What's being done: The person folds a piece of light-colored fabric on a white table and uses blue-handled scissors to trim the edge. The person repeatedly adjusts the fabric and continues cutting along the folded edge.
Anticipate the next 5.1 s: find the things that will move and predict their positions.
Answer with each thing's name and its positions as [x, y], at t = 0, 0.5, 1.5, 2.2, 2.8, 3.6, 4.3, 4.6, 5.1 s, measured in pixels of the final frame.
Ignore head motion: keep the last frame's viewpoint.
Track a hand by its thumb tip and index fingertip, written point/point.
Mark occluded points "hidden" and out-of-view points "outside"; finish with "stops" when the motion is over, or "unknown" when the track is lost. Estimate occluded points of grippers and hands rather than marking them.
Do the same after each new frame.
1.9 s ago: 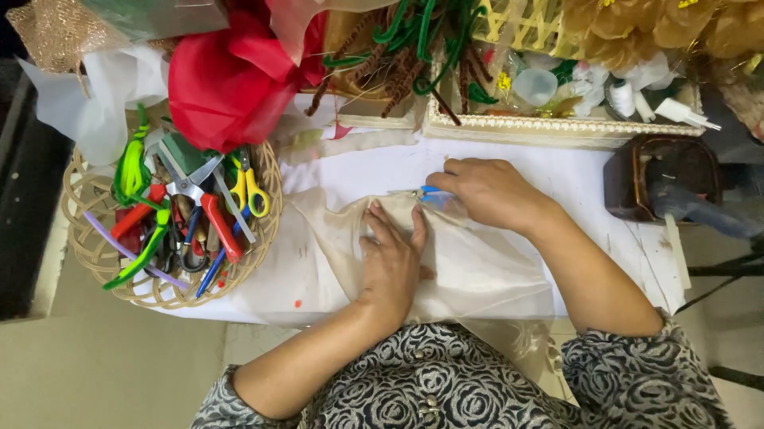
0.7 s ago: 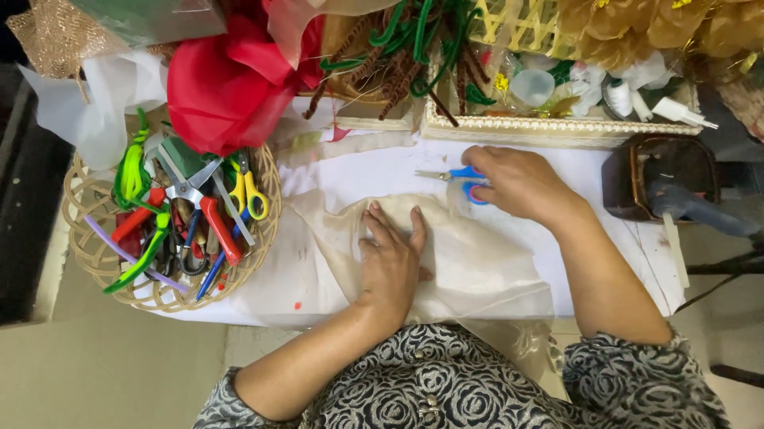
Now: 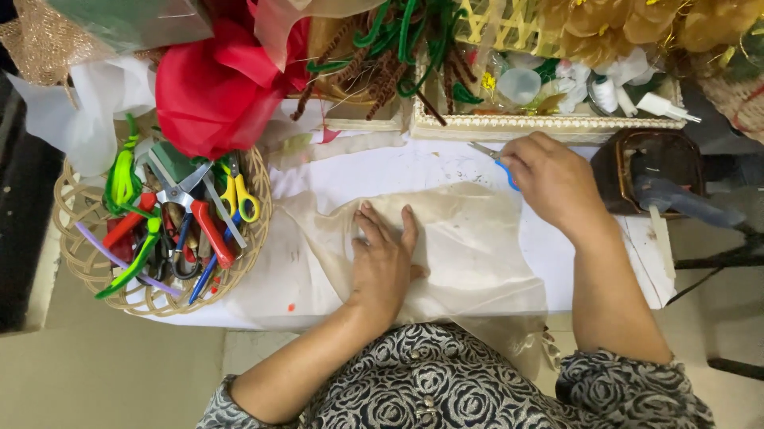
sheer cream fabric: [424, 255] [425, 262] [419, 257] [434, 254] [439, 261] [439, 252] [427, 255] stops
left hand: [423, 277]/[408, 210] [428, 270]/[413, 209] [357, 242]/[337, 196] [325, 222]/[329, 214] [312, 204]/[310, 210] [370, 198]/[360, 182] [336, 192]/[335, 186] [333, 197]/[333, 187] [329, 203]/[334, 191]
right hand: [504, 164]/[507, 156] [427, 210]/[432, 203] [497, 205]/[500, 201] [528, 198]/[527, 191] [535, 210]/[533, 200] [522, 204]/[521, 194] [501, 201]/[498, 194] stops

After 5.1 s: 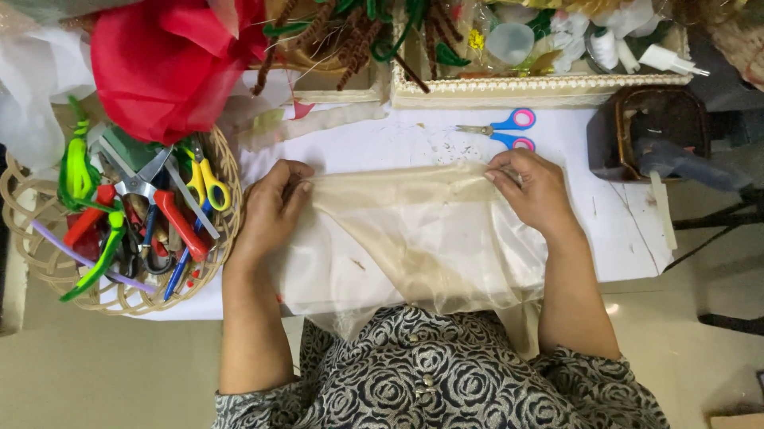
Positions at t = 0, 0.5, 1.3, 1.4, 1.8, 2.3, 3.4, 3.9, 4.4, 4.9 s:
left hand: [307, 188]/[311, 174] [307, 189]/[322, 176] [320, 191]/[312, 190] [321, 193]/[311, 186] [321, 185]/[311, 182] [305, 183]/[309, 176] [369, 213]/[366, 159] [382, 235]/[369, 172] [379, 231]/[351, 170] [384, 232]/[349, 173]
right hand: [491, 174]/[491, 168] [488, 179]/[491, 169] [495, 180]/[482, 167] [494, 181]/[479, 160] [501, 184]/[469, 179] [499, 185]/[456, 182] [491, 187]/[451, 185] [483, 188]/[449, 184] [483, 191]/[450, 183] [473, 191]/[463, 181]

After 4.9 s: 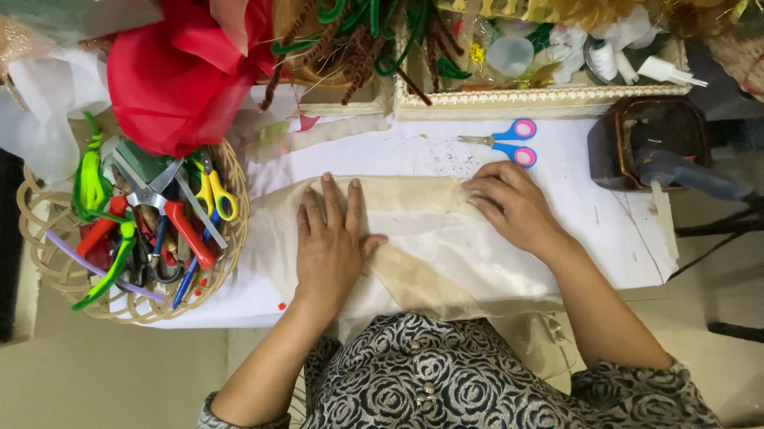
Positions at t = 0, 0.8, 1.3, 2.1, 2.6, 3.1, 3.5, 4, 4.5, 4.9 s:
left hand: [387, 240]/[353, 182] [387, 243]/[354, 185] [390, 241]/[353, 187] [427, 241]/[392, 179] [422, 237]/[388, 182] [441, 242]/[392, 184] [453, 248]/[428, 183] [446, 244]/[429, 182] stops
right hand: [475, 199]/[466, 190] [486, 199]/[450, 195] [486, 196]/[449, 194] [485, 196]/[446, 192] [486, 196]/[448, 193] [487, 195]/[448, 192] [488, 195]/[447, 193] [481, 190]/[464, 164] [485, 191]/[483, 182] [498, 186]/[495, 176]

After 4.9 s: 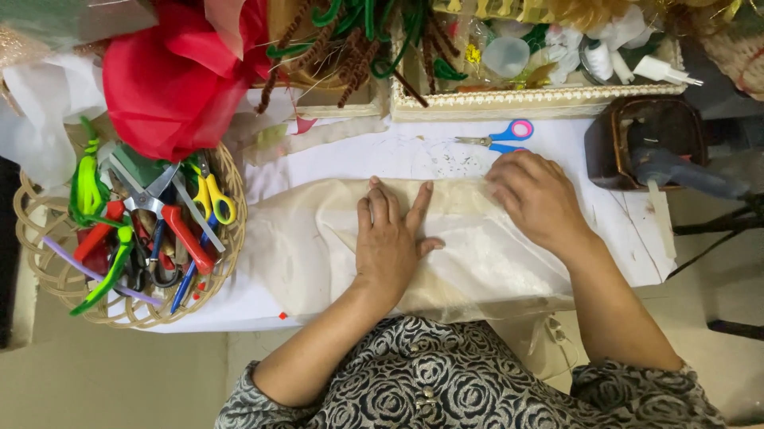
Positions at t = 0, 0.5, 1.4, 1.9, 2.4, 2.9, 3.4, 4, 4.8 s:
small blue and pink scissors: [495, 142] [500, 147] [496, 161] [500, 147] [493, 166] [490, 167] [475, 171] [492, 159] [495, 167]
right hand: [495, 187]/[492, 177] [527, 163]/[508, 138] [525, 171]/[505, 149] [530, 146]/[508, 130] [521, 173]/[495, 152] [516, 177]/[494, 153] [504, 184]/[485, 160] [517, 178]/[501, 145] [522, 186]/[497, 151]

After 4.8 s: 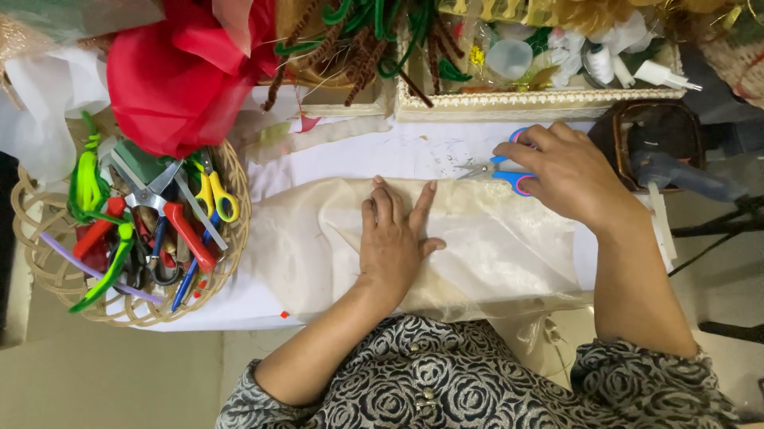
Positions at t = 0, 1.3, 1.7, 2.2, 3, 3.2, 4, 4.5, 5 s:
small blue and pink scissors: [498, 168] [473, 173] [464, 173] [501, 166] [523, 174] [528, 172] [512, 175] [486, 174] [472, 178]
right hand: [524, 188]/[499, 152] [499, 190]/[480, 161] [488, 190]/[469, 162] [524, 187]/[509, 152] [541, 195]/[527, 166] [551, 190]/[538, 156] [537, 193]/[516, 159] [512, 193]/[493, 162] [497, 196]/[481, 167]

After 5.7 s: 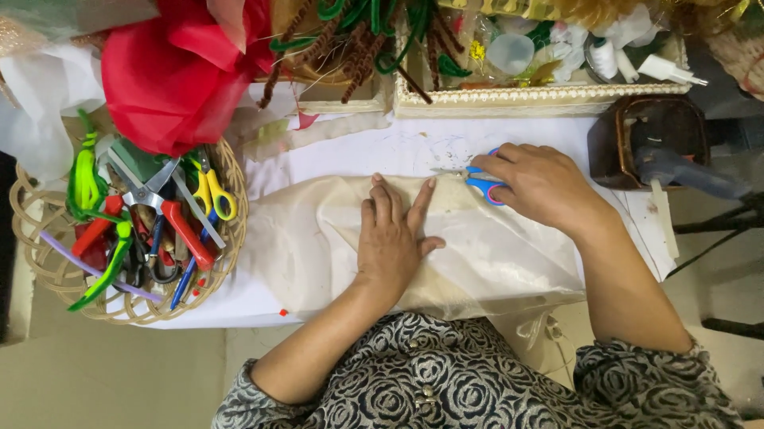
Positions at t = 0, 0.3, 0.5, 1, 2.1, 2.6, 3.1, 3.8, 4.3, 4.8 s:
small blue and pink scissors: [472, 176] [474, 177] [474, 177] [470, 177] [459, 176] [459, 176] [452, 176] [437, 176] stops
right hand: [494, 194]/[477, 166] [496, 196]/[479, 167] [496, 195]/[479, 166] [490, 194]/[474, 168] [480, 196]/[466, 170] [480, 195]/[465, 169] [475, 190]/[459, 166] [459, 194]/[443, 168] [458, 190]/[445, 170] [460, 184]/[443, 166]

